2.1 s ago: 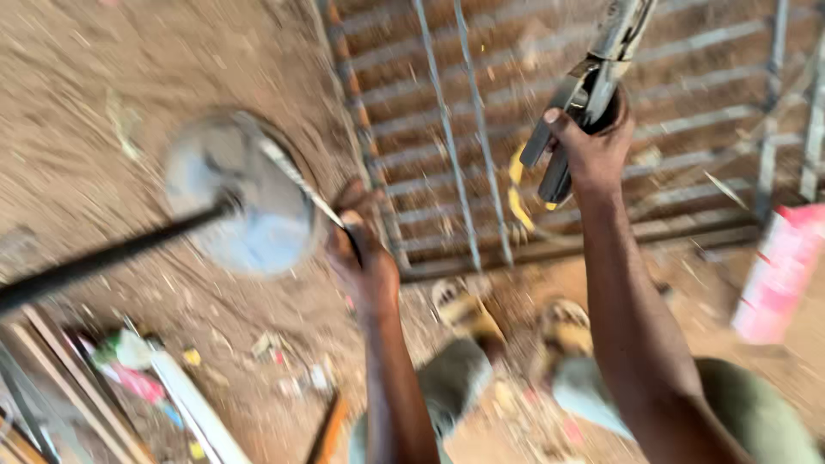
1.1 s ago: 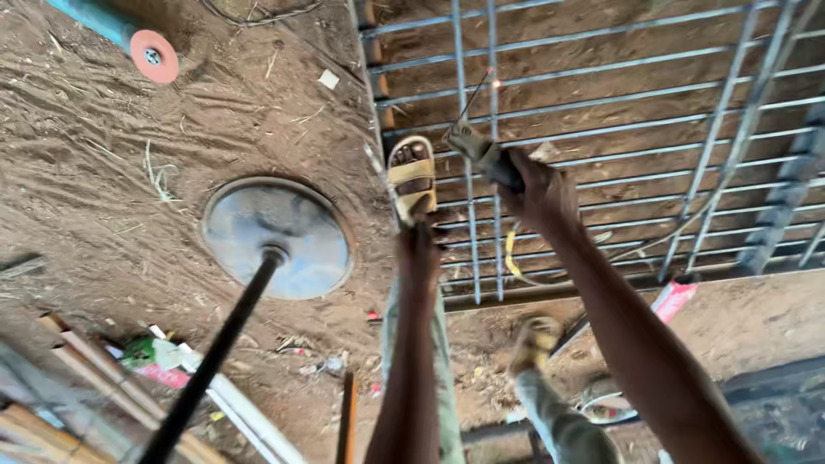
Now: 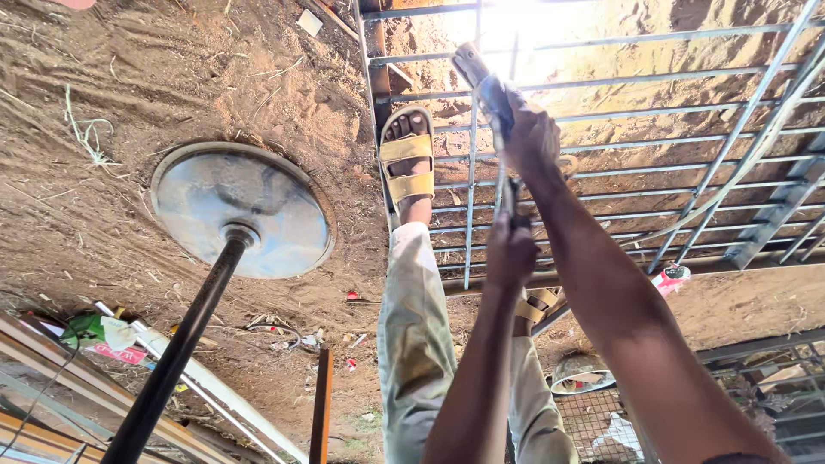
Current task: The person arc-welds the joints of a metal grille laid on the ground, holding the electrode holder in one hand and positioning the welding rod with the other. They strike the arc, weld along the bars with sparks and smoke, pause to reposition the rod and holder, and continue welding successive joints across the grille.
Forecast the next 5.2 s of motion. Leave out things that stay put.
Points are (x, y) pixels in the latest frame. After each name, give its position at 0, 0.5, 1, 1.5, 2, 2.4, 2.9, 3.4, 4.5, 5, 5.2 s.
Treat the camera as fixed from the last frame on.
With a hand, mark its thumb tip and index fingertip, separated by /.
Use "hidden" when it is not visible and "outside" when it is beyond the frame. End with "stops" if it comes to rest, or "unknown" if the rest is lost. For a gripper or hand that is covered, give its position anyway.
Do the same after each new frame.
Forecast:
electrode holder clamp: (490, 93) (491, 83) (489, 79) (488, 80) (488, 76) (483, 80) (469, 84) (469, 82) (470, 77) (467, 74) (488, 68)
long welding rod: hidden (482, 143) (469, 127) (468, 125) (474, 127) (470, 133) (473, 149) (467, 139) (461, 126) (458, 122) (441, 115)
left hand: (515, 214)/(509, 183) (510, 148)/(512, 131) (493, 148)/(494, 125) (496, 151)/(498, 132) (492, 147)/(502, 134) (496, 148)/(506, 132) (488, 154)/(496, 144) (486, 148)/(504, 136) (486, 145)/(497, 132) (490, 153)/(499, 143) (460, 143)/(444, 128)
right hand: (492, 116)/(508, 90) (498, 116)/(513, 77) (492, 116)/(510, 91) (493, 115)/(512, 78) (492, 113)/(511, 76) (491, 115)/(509, 74) (484, 121)/(489, 76) (477, 113)/(491, 76) (474, 111)/(491, 76) (479, 122)/(494, 89) (475, 110)/(498, 81)

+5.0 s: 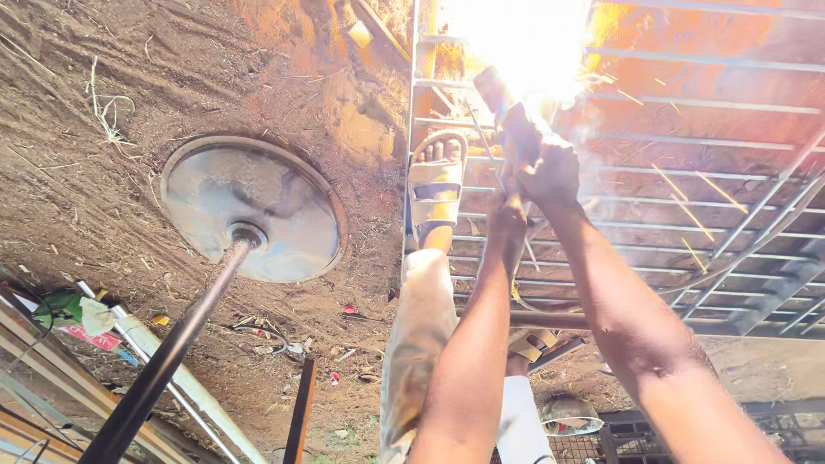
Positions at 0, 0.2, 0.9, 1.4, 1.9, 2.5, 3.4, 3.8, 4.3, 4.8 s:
electrode holder clamp: (505, 107) (530, 105) (548, 69) (545, 64) (543, 68) (545, 63) (567, 76) (569, 76) (571, 74) (563, 74)
long welding rod: (487, 152) (476, 145) (527, 80) (518, 79) (531, 77) (489, 85) (525, 85) (519, 84) stops
left hand: (516, 188)/(525, 178) (491, 175)/(476, 158) (505, 131)/(503, 102) (511, 122)/(508, 112) (523, 137)/(503, 109) (484, 137)/(473, 142) (518, 131)/(514, 112) (515, 134)/(509, 113) (507, 132)/(501, 131) (517, 128)/(512, 129)
right hand: (510, 156)/(529, 125) (510, 144)/(536, 118) (516, 99)/(524, 95) (514, 90)/(527, 77) (511, 92)/(524, 78) (513, 91)/(529, 76) (543, 90)/(551, 83) (543, 89)/(552, 82) (544, 90)/(566, 69) (532, 89)/(551, 79)

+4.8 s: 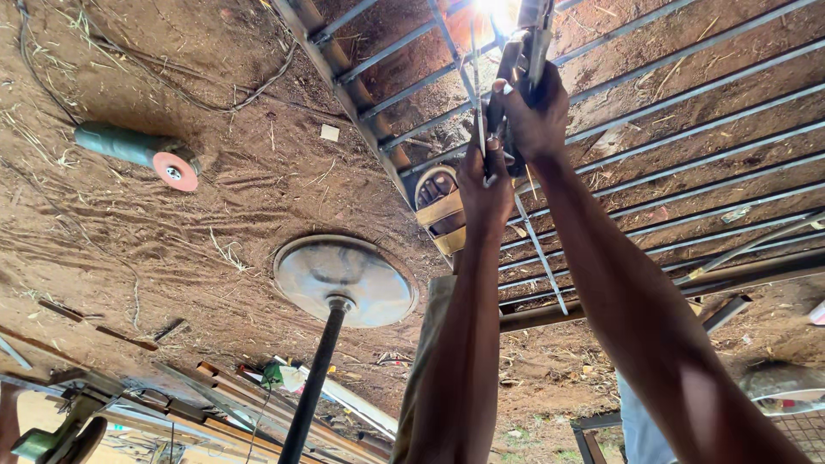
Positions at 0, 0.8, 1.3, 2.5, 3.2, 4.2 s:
electrode holder clamp: (527, 52) (476, 48) outside outside outside outside
long welding rod: (478, 93) (465, 113) (476, 54) (481, 56) (483, 77) (448, 79)
left hand: (495, 135)/(499, 133) (515, 123)/(514, 99) (528, 75)/(523, 49) (526, 61)/(521, 32) (526, 72)/(510, 47) (496, 82)/(481, 53)
right hand: (500, 86)/(520, 61) (503, 92)/(514, 46) (507, 6)/outside (520, 3)/outside (492, 13)/outside outside

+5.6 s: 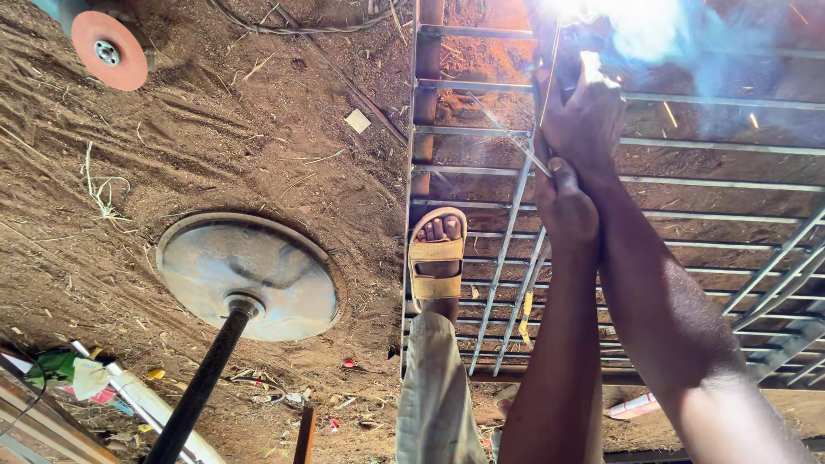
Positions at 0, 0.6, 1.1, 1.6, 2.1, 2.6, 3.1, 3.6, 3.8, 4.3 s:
electrode holder clamp: (557, 49) (582, 33) (578, 22) (564, 13) (564, 17) (567, 17) (564, 15) (561, 17) (562, 15) (596, 33)
long welding rod: (511, 135) (560, 59) (547, 54) (508, 57) (494, 66) (514, 60) (510, 63) (514, 67) (518, 62) (505, 79)
left hand: (555, 157)/(545, 129) (566, 115)/(551, 76) (569, 106)/(533, 65) (550, 108)/(516, 82) (534, 115)/(518, 94) (558, 112)/(518, 71) (552, 117)/(519, 80) (553, 121)/(525, 94) (557, 112)/(534, 83) (551, 121)/(545, 103)
right hand: (541, 75)/(572, 59) (567, 49)/(613, 5) (566, 16)/(575, 9) (546, 10)/(554, 7) (547, 16)/(558, 4) (542, 23)/outside (541, 16)/outside (538, 23)/(558, 6) (540, 22)/outside (564, 37)/outside

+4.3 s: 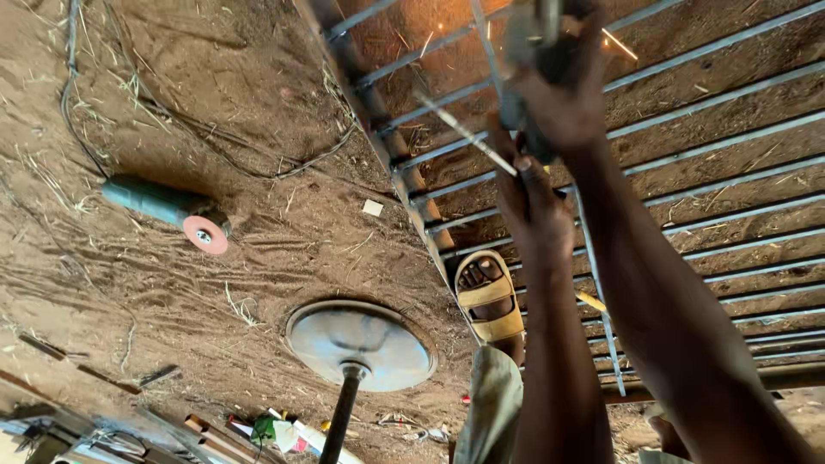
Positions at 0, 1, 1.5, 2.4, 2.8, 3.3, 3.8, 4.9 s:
electrode holder clamp: (539, 52) (731, 257) outside outside outside outside outside (824, 411)
long welding rod: (467, 134) (557, 91) (668, 344) outside outside outside outside hidden
left hand: (523, 155)/(523, 132) (565, 175)/(567, 141) (631, 373)/(630, 347) outside outside outside outside (676, 456)/(679, 418)

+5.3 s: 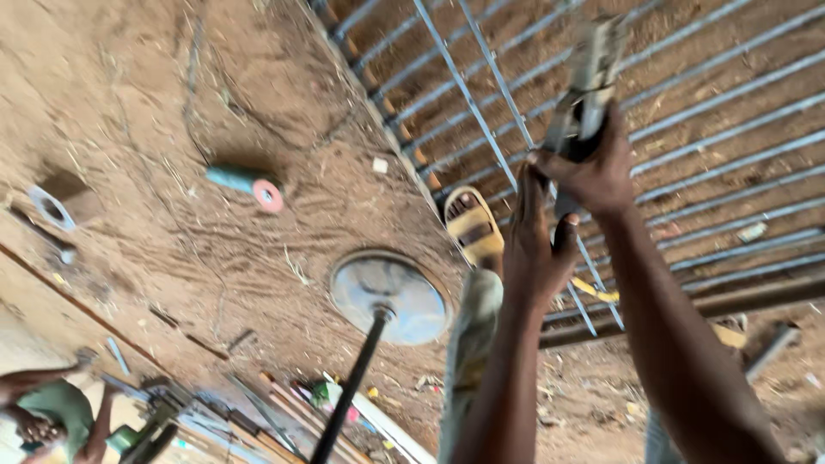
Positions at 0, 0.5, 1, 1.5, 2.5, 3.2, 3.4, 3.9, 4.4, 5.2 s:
electrode holder clamp: (583, 110) (543, 90) (541, 95) (553, 90) (575, 83) (565, 81) (568, 82) (569, 78) (570, 74) (580, 59)
left hand: (577, 218)/(530, 168) (572, 203)/(504, 167) (574, 204)/(508, 166) (571, 207)/(513, 164) (586, 204)/(525, 162) (595, 208)/(528, 161) (593, 214)/(529, 163) (594, 209)/(527, 165) (587, 211)/(526, 163) (584, 213)/(522, 167)
right hand: (539, 156)/(576, 106) (505, 128)/(540, 91) (508, 131)/(543, 92) (519, 122)/(556, 79) (538, 118)/(570, 74) (530, 113)/(562, 71) (531, 113)/(561, 76) (533, 108)/(562, 70) (536, 106)/(565, 63) (542, 91)/(567, 50)

